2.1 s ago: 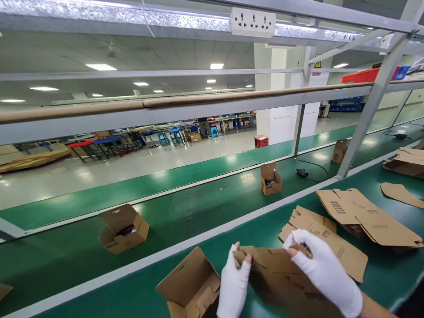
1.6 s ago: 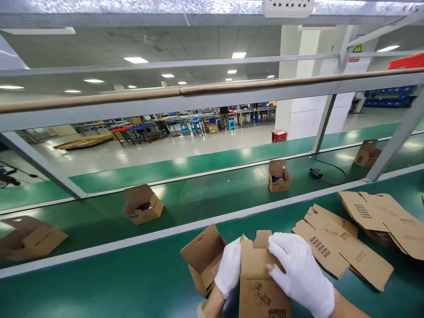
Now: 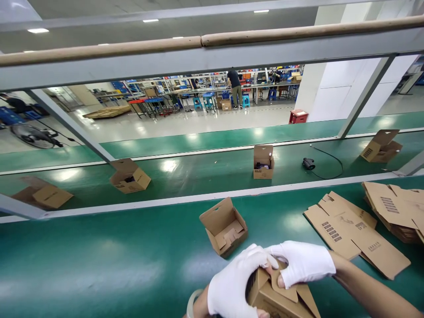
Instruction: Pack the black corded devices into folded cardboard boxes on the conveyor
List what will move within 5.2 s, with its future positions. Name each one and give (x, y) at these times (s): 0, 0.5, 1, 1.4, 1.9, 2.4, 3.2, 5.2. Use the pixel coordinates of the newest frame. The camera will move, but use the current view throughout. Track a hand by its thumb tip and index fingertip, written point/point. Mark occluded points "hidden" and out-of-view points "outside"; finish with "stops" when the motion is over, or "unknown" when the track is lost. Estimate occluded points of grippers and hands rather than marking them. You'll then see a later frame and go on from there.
brown cardboard box: (282, 296) (282, 269) (271, 227) (258, 218) (245, 199) stops
black corded device: (308, 163) (308, 163) (308, 163) (308, 163) (268, 161) (278, 176) hidden (201, 232)
left hand: outside/(272, 277) (267, 234)/(268, 227) unknown
right hand: (281, 293)/(270, 276) (297, 260)/(283, 232) (291, 239)/(279, 235) (264, 199)/(254, 191) (268, 167)/(274, 166) (279, 186)/(278, 186) (296, 212)/(291, 216) (252, 210)/(245, 207)

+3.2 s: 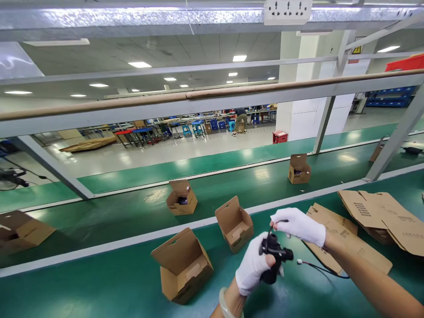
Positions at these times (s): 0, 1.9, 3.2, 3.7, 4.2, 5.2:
brown cardboard box: (235, 224) (235, 224) hidden (271, 173) stops
black corded device: (273, 256) (181, 245) hidden (271, 176) stops
brown cardboard box: (344, 240) (344, 240) (344, 240) (336, 245) (326, 251) (269, 291)
open brown cardboard box: (183, 266) (183, 266) hidden hidden (126, 275) (126, 275)
left hand: (271, 256)/(276, 247) (217, 236)/(227, 225) unknown
right hand: (278, 226)/(274, 231) (238, 229)/(231, 228) unknown

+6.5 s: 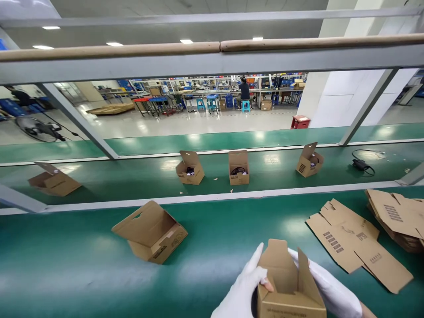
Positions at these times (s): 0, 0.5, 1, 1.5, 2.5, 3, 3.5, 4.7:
brown cardboard box: (290, 284) (293, 311) (287, 305) (250, 252) (259, 216) (237, 208) stops
black corded device: (360, 165) (360, 165) (360, 165) (360, 165) (360, 165) (302, 163) (289, 173) (251, 221)
left hand: outside/(270, 293) outside/(271, 299) outside/(266, 283) unknown
right hand: (302, 260)/(284, 250) (299, 302)/(271, 282) (282, 283)/(272, 266) (279, 275)/(261, 273) (281, 188)/(277, 189) (301, 169)/(308, 168) (293, 185)/(292, 178) (294, 268)/(278, 260)

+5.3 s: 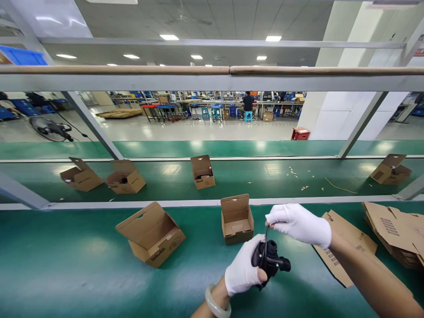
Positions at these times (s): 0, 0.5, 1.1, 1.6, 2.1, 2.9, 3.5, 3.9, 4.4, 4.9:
brown cardboard box: (237, 220) (237, 220) (237, 220) (241, 215) (251, 186) (163, 171) stops
black corded device: (269, 259) (250, 248) (230, 227) (236, 224) (252, 193) (163, 178) stops
brown cardboard box: (351, 247) (351, 247) (351, 247) (351, 247) (344, 252) (293, 244) (255, 272) (250, 279) (257, 281) (259, 297)
left hand: (263, 278)/(270, 251) (271, 279)/(259, 244) (234, 235)/(235, 216) (236, 242)/(240, 232) (247, 200)/(248, 194) (265, 212)/(263, 210) (247, 233)/(249, 249) (244, 266)/(239, 235) (247, 309)/(242, 282) outside/(247, 284)
right hand: (271, 225)/(266, 229) (274, 251)/(270, 258) (247, 221)/(239, 219) (240, 228)/(237, 226) (330, 218)/(335, 222) (300, 213)/(307, 222) (264, 271)/(268, 258) (253, 310)/(258, 292) (282, 262)/(272, 246) (276, 289)/(249, 269)

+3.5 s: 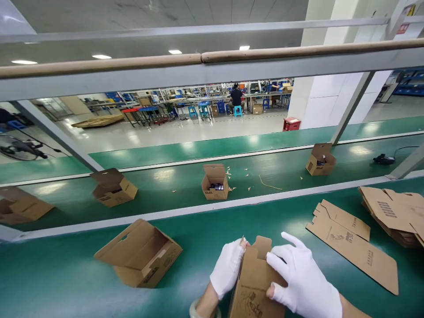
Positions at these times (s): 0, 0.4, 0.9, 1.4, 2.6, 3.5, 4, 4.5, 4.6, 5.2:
brown cardboard box: (257, 283) (253, 290) (260, 291) (262, 312) (252, 254) (236, 230) stops
black corded device: (383, 160) (383, 160) (383, 160) (383, 160) (383, 160) (383, 160) (309, 165) (291, 170) (288, 180) (280, 221)
left hand: (245, 239)/(249, 256) (244, 279)/(237, 241) outside/(243, 297) outside/(249, 301) (240, 277)/(223, 231) (229, 257)/(211, 230) unknown
right hand: (266, 280)/(269, 265) outside/(262, 303) (285, 266)/(273, 249) (280, 306)/(250, 282) (273, 271)/(260, 267) (290, 173)/(289, 171) (314, 172)/(317, 170) (295, 187)/(295, 184) (292, 199)/(289, 195) (324, 247)/(304, 236)

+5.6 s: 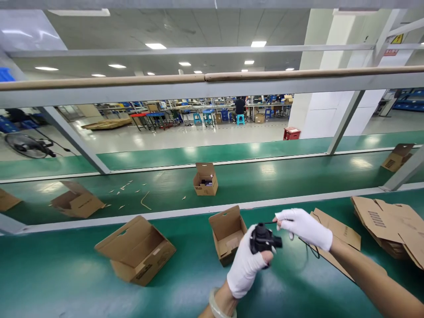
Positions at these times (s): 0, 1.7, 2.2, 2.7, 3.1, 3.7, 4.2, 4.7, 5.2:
brown cardboard box: (229, 235) (229, 235) (226, 231) (233, 217) (243, 180) (231, 180) stops
black corded device: (264, 241) (218, 249) (214, 235) (228, 225) (244, 185) (231, 184) stops
brown cardboard box: (341, 243) (341, 243) (341, 243) (341, 243) (339, 250) (287, 244) (248, 256) (253, 275) (251, 293)
right hand: (279, 222)/(276, 230) (255, 242)/(237, 235) (231, 231)/(230, 229) (261, 211)/(255, 213) (320, 213)/(326, 214) (291, 206)/(288, 202) (277, 223)/(282, 212) (272, 246)/(267, 226) outside/(266, 302)

